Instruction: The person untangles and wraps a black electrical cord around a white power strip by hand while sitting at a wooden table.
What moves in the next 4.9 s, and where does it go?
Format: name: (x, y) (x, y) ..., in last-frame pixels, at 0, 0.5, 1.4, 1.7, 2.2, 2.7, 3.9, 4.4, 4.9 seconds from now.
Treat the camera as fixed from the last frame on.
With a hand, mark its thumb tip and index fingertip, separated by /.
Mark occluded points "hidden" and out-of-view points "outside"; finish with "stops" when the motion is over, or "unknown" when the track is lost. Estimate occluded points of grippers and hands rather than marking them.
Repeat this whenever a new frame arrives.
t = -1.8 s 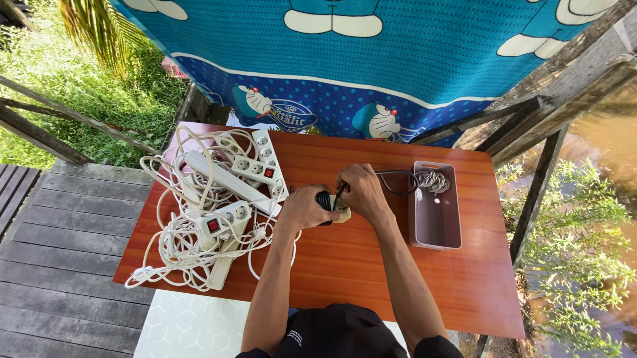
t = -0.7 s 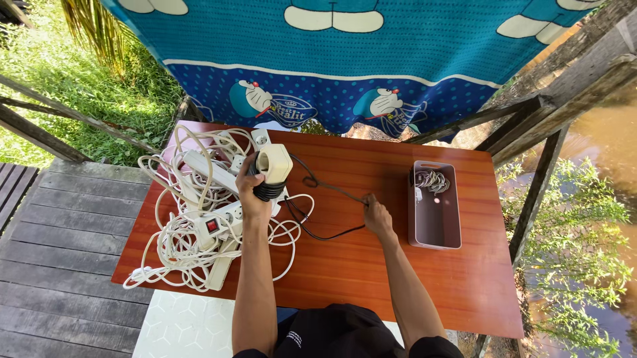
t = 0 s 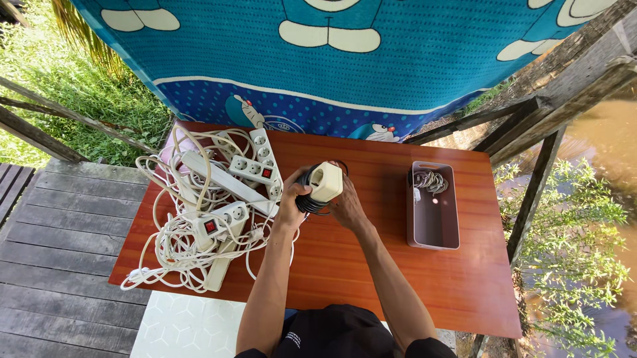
white power strip with black cord: (317, 188) (297, 186) (299, 177) (308, 181) (324, 198) (330, 206) (320, 182) (311, 175) (307, 172)
left hand: (305, 190)/(320, 171) (281, 183)/(303, 162) (286, 177)/(296, 159) (294, 181)/(300, 166) (324, 203)/(327, 169) (335, 214)/(333, 166) (324, 183)/(323, 166) (317, 177)/(305, 164) (315, 170)/(301, 164)
right hand: (325, 199)/(327, 167) (330, 187)/(323, 186) (331, 185)/(329, 178) (349, 172)/(344, 160) (328, 195)/(335, 158) (336, 180)/(341, 188) (330, 187)/(324, 182) (326, 188)/(319, 192) (315, 194)/(327, 177)

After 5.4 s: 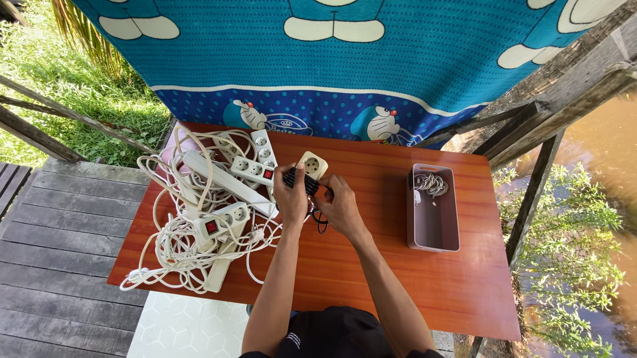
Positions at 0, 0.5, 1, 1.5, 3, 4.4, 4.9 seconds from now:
white power strip with black cord: (305, 175) (309, 175) (313, 177) (318, 172) (330, 167) (317, 165) (318, 166)
left hand: (303, 166)/(298, 167) (308, 163)/(302, 165) (309, 170)/(304, 170) (322, 170)/(307, 164) (312, 164)/(307, 148) (329, 171)/(312, 163) (331, 173)/(312, 158)
right hand: (313, 198)/(320, 183) (312, 201)/(325, 187) (316, 206)/(328, 192) (322, 199)/(333, 185) (329, 192)/(343, 182) (320, 196)/(331, 182) (319, 198)/(332, 184)

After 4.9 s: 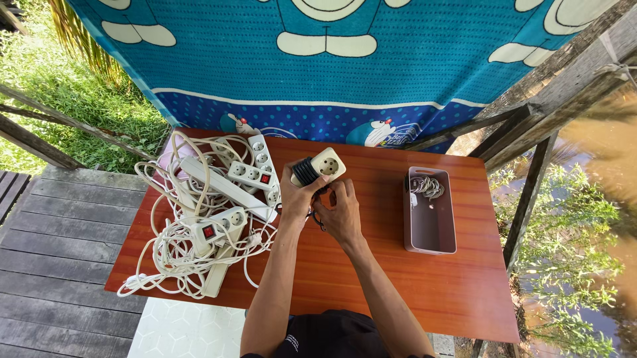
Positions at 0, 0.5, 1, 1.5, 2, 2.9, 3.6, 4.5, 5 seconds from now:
white power strip with black cord: (315, 170) (311, 168) (295, 167) (282, 160) (309, 181) (304, 175) (274, 165) (226, 171) (219, 170)
left hand: (326, 177)/(308, 162) (324, 174)/(305, 157) (309, 173)/(288, 158) (296, 163)/(267, 149) (321, 193)/(305, 170) (322, 184)/(292, 160) (299, 165)/(261, 154) (242, 159)/(214, 167) (225, 161)/(203, 172)
right hand: (316, 202)/(328, 188) (314, 198)/(325, 186) (322, 197)/(322, 191) (324, 204)/(325, 207) (331, 194)/(332, 194) (323, 189)/(323, 201) (321, 213)/(329, 212) (353, 185)/(347, 189) (383, 187)/(382, 190)

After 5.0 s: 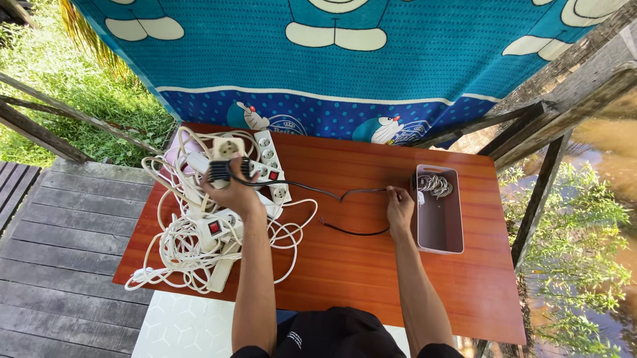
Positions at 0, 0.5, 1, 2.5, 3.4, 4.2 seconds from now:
white power strip with black cord: (225, 166) (272, 164) (285, 164) (309, 177) (309, 179) (319, 189)
left hand: (232, 157)/(210, 168) (286, 156)/(261, 161) (299, 163)/(271, 158) (317, 180)/(310, 163) (317, 183)/(302, 168) (332, 213)/(324, 179)
right hand: (389, 186)/(388, 188) (332, 193)/(324, 188) (336, 181)/(338, 188) (333, 188)/(339, 208) (331, 194)/(337, 193) (333, 197)/(334, 196)

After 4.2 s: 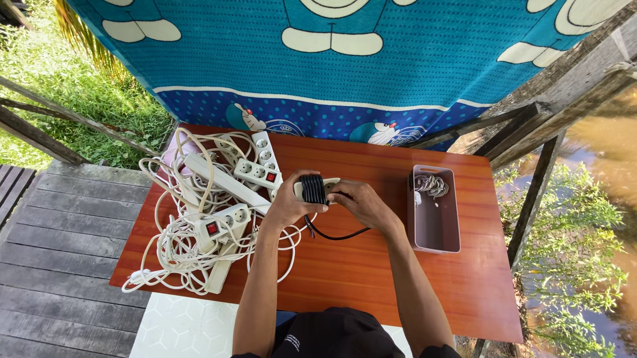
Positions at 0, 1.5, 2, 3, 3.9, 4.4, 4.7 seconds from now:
white power strip with black cord: (316, 189) (292, 172) (301, 173) (319, 197) (277, 182) (278, 181) (289, 183)
left hand: (328, 213)/(320, 178) (307, 183)/(282, 159) (310, 184)/(293, 160) (330, 211)/(319, 185) (293, 186)/(271, 175) (295, 186)/(273, 171) (304, 188)/(283, 171)
right hand: (329, 197)/(330, 196) (354, 191)/(353, 190) (351, 185)/(346, 183) (360, 162)/(350, 171) (355, 197)/(353, 185) (360, 161)/(376, 169) (353, 163)/(366, 169)

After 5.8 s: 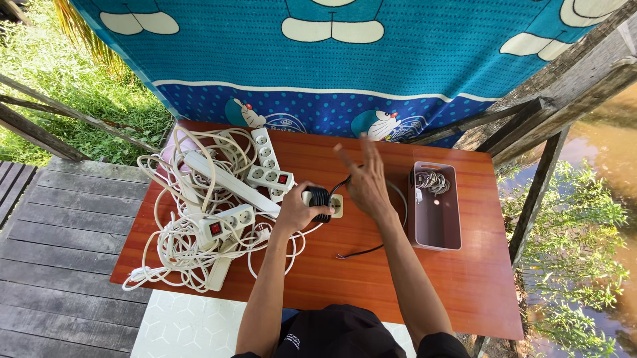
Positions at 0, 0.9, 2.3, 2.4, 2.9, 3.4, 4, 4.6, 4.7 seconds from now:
white power strip with black cord: (321, 203) (318, 198) (322, 182) (322, 182) (315, 178) stops
left hand: (331, 211)/(322, 194) (324, 209)/(319, 189) (328, 182)/(321, 169) (328, 179)/(320, 170) (323, 174)/(310, 168) (322, 173)/(306, 163) (308, 172)/(301, 171) (304, 163)/(308, 162) (305, 163)/(308, 164)
right hand: (356, 178)/(339, 148) (334, 191)/(332, 181) (339, 192)/(336, 195) (342, 190)/(338, 196) (337, 194)/(333, 194) (316, 204)/(332, 179) (317, 199)/(329, 177) (323, 200)/(329, 168) (321, 200)/(325, 169)

